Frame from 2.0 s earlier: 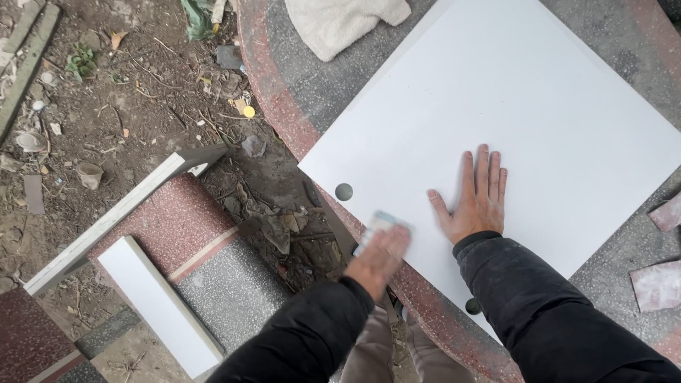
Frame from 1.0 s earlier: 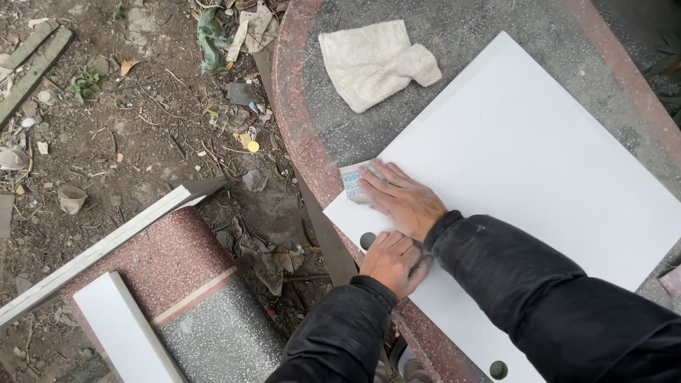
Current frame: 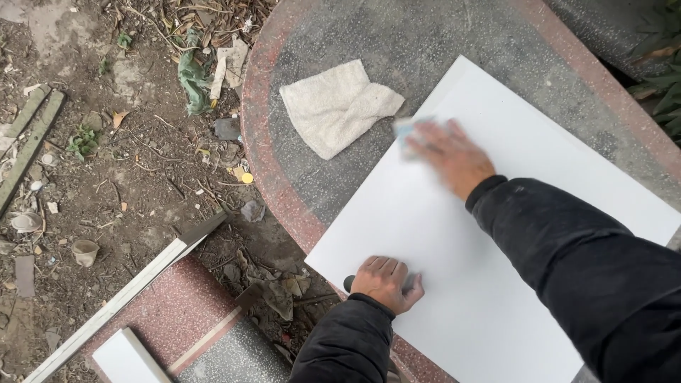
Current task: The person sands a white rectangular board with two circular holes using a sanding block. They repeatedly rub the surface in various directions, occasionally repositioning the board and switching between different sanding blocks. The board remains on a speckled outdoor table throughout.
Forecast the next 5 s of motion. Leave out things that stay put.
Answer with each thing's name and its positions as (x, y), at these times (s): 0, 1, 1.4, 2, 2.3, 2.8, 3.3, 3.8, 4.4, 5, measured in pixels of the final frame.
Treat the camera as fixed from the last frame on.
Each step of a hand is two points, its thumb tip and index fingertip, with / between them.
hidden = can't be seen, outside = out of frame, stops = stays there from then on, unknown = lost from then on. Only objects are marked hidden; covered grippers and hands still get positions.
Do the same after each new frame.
sandpaper piece with blue printed backing: (417, 137) (358, 202) (386, 170) (389, 199) (448, 94) (407, 123) (478, 69) (422, 215) (501, 110) (490, 169)
left hand: (417, 275)/(400, 281) (420, 271)/(398, 270) (420, 266)/(396, 267) (416, 271)/(395, 271) (416, 271)/(394, 270) (420, 267)/(394, 271) (416, 268)/(395, 272) (405, 261)/(386, 266) (386, 252)/(372, 266) (388, 251)/(371, 264)
right hand: (450, 159)/(406, 149) (365, 227)/(346, 216) (397, 184)/(372, 184) (395, 227)/(379, 218) (435, 122)/(429, 106) (408, 139)/(390, 122) (467, 92)/(468, 69) (441, 236)/(421, 223) (476, 153)/(468, 135) (494, 196)/(480, 177)

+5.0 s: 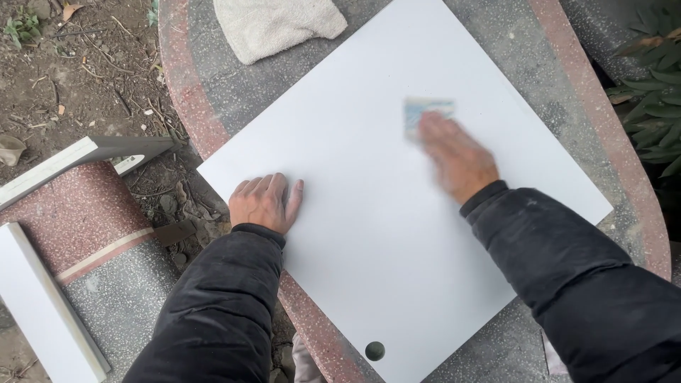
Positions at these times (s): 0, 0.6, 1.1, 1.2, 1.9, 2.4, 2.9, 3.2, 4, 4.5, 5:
sandpaper piece with blue printed backing: (428, 119) (381, 181) (379, 181) (455, 119) (394, 172) (451, 125) (435, 129) (484, 106) (519, 139) (396, 273) (509, 203)
left hand: (298, 183)/(280, 196) (298, 185)/(278, 199) (298, 184)/(278, 198) (298, 184)/(278, 198) (294, 184)/(275, 198) (295, 184)/(274, 199) (296, 185)/(276, 200) (297, 186)/(277, 201) (296, 187)/(275, 201) (297, 186)/(274, 202) (288, 178)/(267, 199)
right hand: (425, 150)/(416, 127) (384, 212)/(371, 192) (387, 211)/(373, 191) (446, 150)/(446, 128) (390, 204)/(384, 178) (436, 153)/(440, 130) (418, 158)/(421, 135) (464, 133)/(472, 113) (486, 173)/(492, 152) (411, 296)/(394, 279) (509, 232)/(504, 206)

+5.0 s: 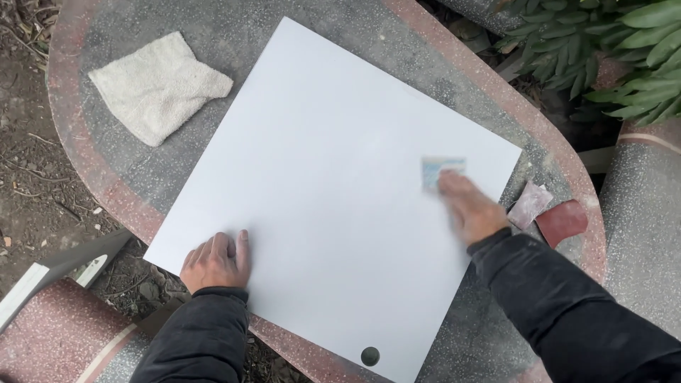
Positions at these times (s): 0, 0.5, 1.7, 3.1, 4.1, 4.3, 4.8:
sandpaper piece with blue printed backing: (443, 177) (358, 300) (456, 194) (466, 217) (314, 303) (340, 304) (459, 220)
left hand: (241, 231)/(229, 257) (236, 225)/(227, 255) (227, 226)/(218, 256) (232, 231)/(218, 254) (250, 233)/(222, 242) (235, 248)/(207, 238) (209, 199)/(181, 183)
right hand: (453, 201)/(440, 181) (358, 324)/(352, 306) (446, 209)/(454, 185) (442, 227)/(458, 207) (312, 326)/(301, 302) (346, 330)/(328, 301) (448, 247)/(441, 215)

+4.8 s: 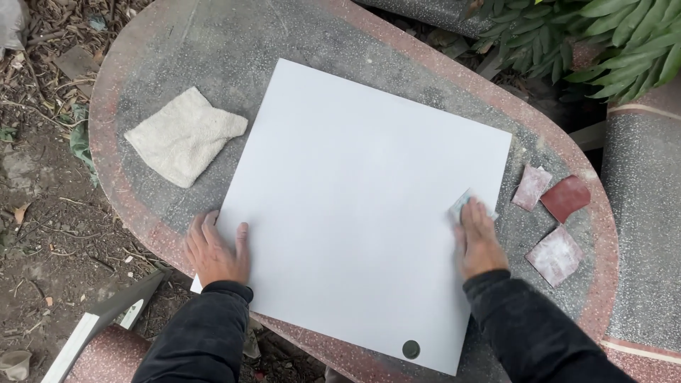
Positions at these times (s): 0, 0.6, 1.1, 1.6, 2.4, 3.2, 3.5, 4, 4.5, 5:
sandpaper piece with blue printed backing: (470, 211) (479, 146) (279, 107) (290, 62) (459, 119) (460, 146) (437, 187) (368, 188) (334, 285) (401, 277)
left hand: (242, 224)/(215, 214) (261, 240)/(232, 219) (260, 238)/(231, 220) (267, 236)/(235, 218) (265, 236)/(232, 218) (261, 233)/(232, 217) (270, 235)/(235, 216) stops
right hand: (465, 237)/(453, 209) (464, 147)/(482, 135) (272, 129)/(269, 106) (284, 75)/(282, 61) (451, 129)/(459, 112) (445, 156)/(454, 140) (437, 211)/(430, 182) (361, 212)/(357, 187) (338, 312)/(324, 283) (428, 294)/(389, 290)

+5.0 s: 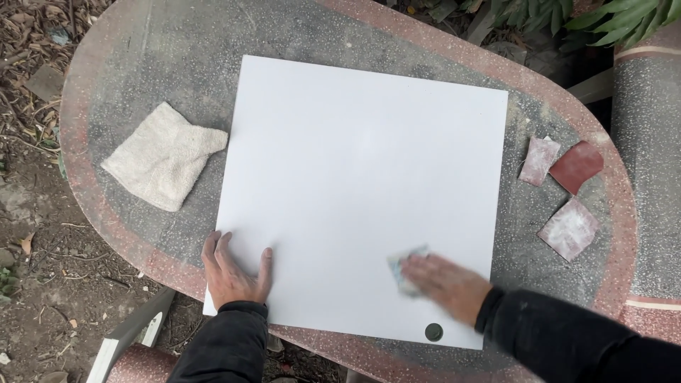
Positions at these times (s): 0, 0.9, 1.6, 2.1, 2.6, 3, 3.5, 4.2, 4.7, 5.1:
sandpaper piece with blue printed backing: (411, 270) (477, 213) (458, 300) (470, 292) (479, 283) (476, 282) (480, 263) (485, 178) (469, 328) (409, 304)
left hand: (268, 249)/(229, 234) (269, 247)/(231, 230) (257, 245)/(218, 226) (257, 248)/(219, 231) (259, 249)/(221, 228) (258, 248)/(223, 229) (256, 248)/(223, 229) (255, 245)/(222, 229) (276, 254)/(239, 233) (406, 318)/(415, 311)
right hand: (440, 283)/(400, 285) (467, 236)/(468, 208) (454, 337)/(453, 300) (456, 320)/(465, 289) (459, 298)/(472, 277) (456, 299)/(471, 278) (459, 276)/(475, 257) (465, 197)/(474, 175) (470, 367)/(465, 334) (434, 296)/(423, 291)

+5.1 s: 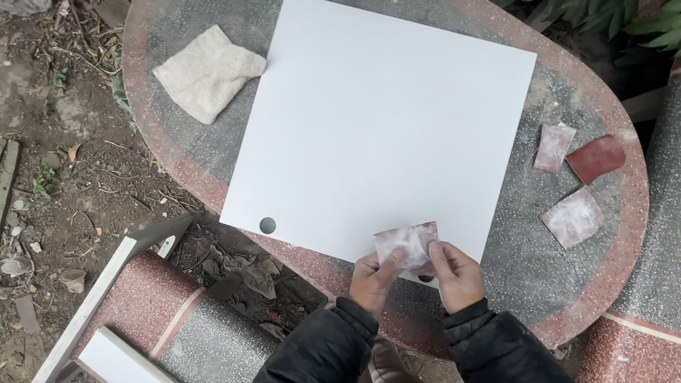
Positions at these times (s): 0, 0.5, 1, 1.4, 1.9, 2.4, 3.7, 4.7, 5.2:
sandpaper piece with blue printed backing: (406, 248) (355, 232) (351, 240) (271, 208) (284, 207) (213, 115) (352, 122) (511, 160) (430, 168)
left hand: (400, 254)/(410, 251) (355, 253)/(360, 226) (333, 252)/(358, 235) (236, 235)/(263, 196) (244, 221)/(273, 183) (211, 130)/(198, 96) (321, 124)/(362, 121) (489, 163)/(522, 164) (419, 185)/(439, 174)
right hand: (432, 247)/(422, 243) (424, 225)/(455, 191) (424, 225)/(457, 191) (422, 227)/(456, 193) (422, 226)/(455, 191) (422, 228)/(456, 194) (418, 227)/(450, 193) (416, 220)/(448, 188) (448, 218)/(451, 196)

